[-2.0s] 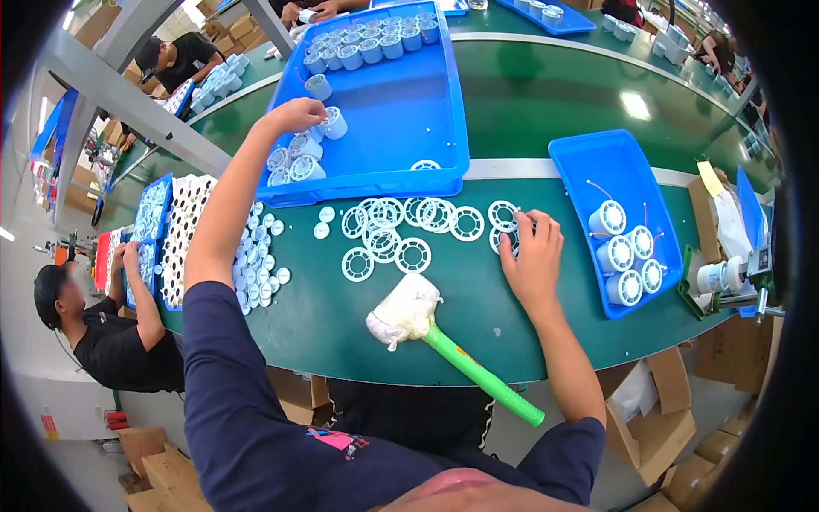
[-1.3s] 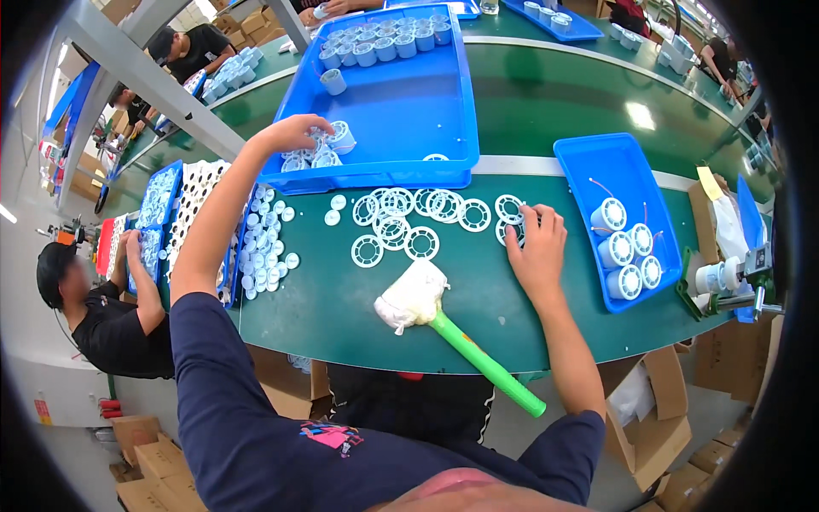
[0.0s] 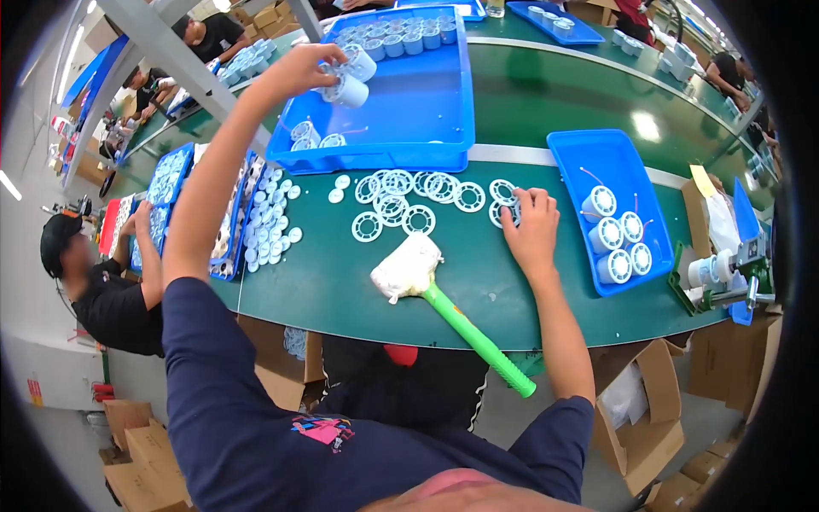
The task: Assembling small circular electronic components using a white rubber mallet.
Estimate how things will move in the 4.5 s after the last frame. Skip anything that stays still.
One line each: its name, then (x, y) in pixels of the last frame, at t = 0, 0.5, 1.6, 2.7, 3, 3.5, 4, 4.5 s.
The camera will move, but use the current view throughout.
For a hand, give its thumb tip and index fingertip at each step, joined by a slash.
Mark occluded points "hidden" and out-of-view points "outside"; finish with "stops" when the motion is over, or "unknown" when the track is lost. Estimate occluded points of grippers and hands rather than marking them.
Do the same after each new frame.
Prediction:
white rubber mallet with green handle: (435, 297) (435, 297) (435, 297) (502, 301) (541, 291) stops
white cylindrical component with wire: (358, 63) (318, 236) stops
white cylindrical component with wire: (349, 91) (305, 267) stops
white cylindrical component with wire: (329, 77) (289, 246) stops
white cylindrical component with wire: hidden hidden hidden (352, 286) (372, 299) stops
white cylindrical component with wire: hidden hidden hidden (372, 252) (386, 267) (379, 265) stops
left hand: (332, 85)/(342, 66) (296, 264)/(306, 242) (316, 143)/(313, 130) (347, 273)/(362, 254) (365, 290)/(378, 271) (332, 326)/(328, 316) (351, 313)/(334, 287) (370, 323)/(358, 303)
right hand: (505, 212)/(516, 193) (507, 207)/(516, 188) (504, 208)/(514, 188) (510, 320)/(517, 294) (550, 304)/(559, 282) (313, 436)/(287, 395) (310, 312)/(300, 280) (269, 241)/(275, 201)

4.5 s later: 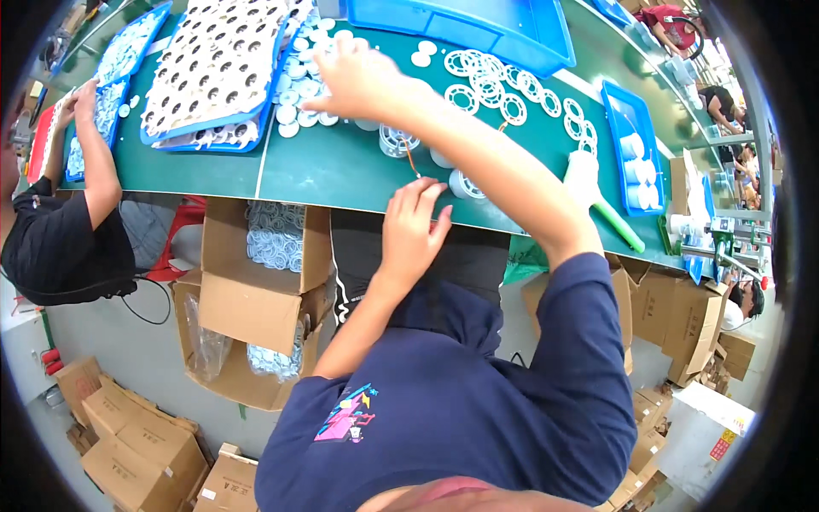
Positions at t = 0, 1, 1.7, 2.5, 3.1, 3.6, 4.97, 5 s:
white cylindrical component with wire: (468, 183) (468, 183) (468, 183) (479, 216) (496, 212) stops
white cylindrical component with wire: (497, 145) (497, 145) (497, 145) (497, 145) (497, 145) (497, 157) (502, 165) (502, 165)
small white plastic disc: hidden hidden (523, 161) (532, 172) (495, 212) stops
small white plastic disc: hidden hidden (530, 175) (523, 207) hidden hidden (536, 175) (536, 175)
left hand: (447, 211)/(441, 186) (441, 201)/(435, 179) (471, 203)/(451, 152) (483, 238)/(486, 190) (488, 225)/(474, 168) (497, 169)/(493, 138) (474, 123)/(462, 111) (474, 121)/(462, 110)
right hand: (307, 103)/(323, 55) (324, 33)/(327, 35) (509, 165)/(534, 148) (530, 178)/(528, 170) (494, 174)/(505, 146) (496, 183)/(502, 166) (525, 178)/(523, 162) (527, 180)/(526, 162)

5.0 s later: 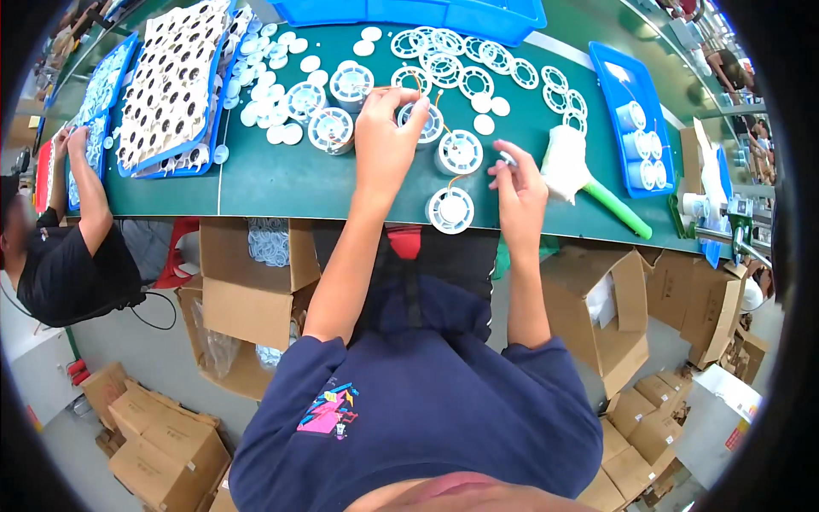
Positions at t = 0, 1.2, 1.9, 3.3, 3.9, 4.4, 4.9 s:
white cylindrical component with wire: (331, 131) (331, 131) (340, 139) (366, 177) (359, 197) stops
white cylindrical component with wire: (306, 101) (306, 101) (306, 101) (306, 101) (306, 101) (306, 101) (278, 135)
small white plastic disc: (507, 159) (460, 128) (432, 118) stops
small white plastic disc: (484, 124) hidden (481, 120) (488, 140) stops
left hand: (426, 106)/(413, 95) (370, 187)/(364, 170) (362, 161)/(323, 123) (341, 144)/(343, 148) (344, 169)/(342, 177) (304, 139)/(281, 110) (303, 142)/(274, 105)
right hand: (500, 165)/(497, 144) (463, 149)/(470, 132) (487, 138)/(486, 120) (478, 145)/(485, 125) (479, 146)/(489, 122) (485, 150)/(494, 131) (487, 150)/(494, 132)

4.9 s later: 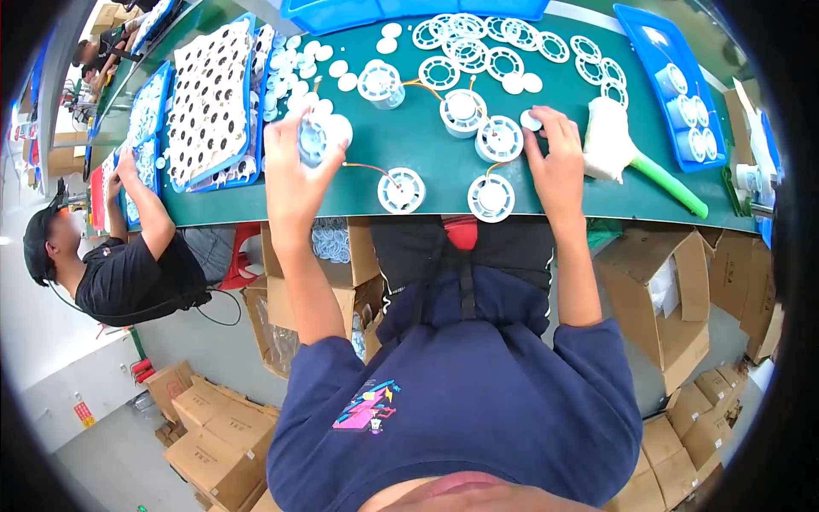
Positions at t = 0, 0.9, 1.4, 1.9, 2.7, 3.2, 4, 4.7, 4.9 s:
white cylindrical component with wire: (380, 84) (380, 84) (380, 84) (380, 84) (380, 84) (380, 84) (360, 122) (365, 136) (363, 138)
white cylindrical component with wire: (315, 141) (339, 184) (338, 192) (349, 196) stops
left hand: (341, 144)/(308, 113) (330, 189)/(322, 188) (329, 186)/(325, 170) (331, 183)/(331, 176) (337, 177)/(340, 179) (321, 137)/(309, 107) (354, 114)/(348, 101) (354, 107)/(354, 111) (356, 111)/(356, 117)

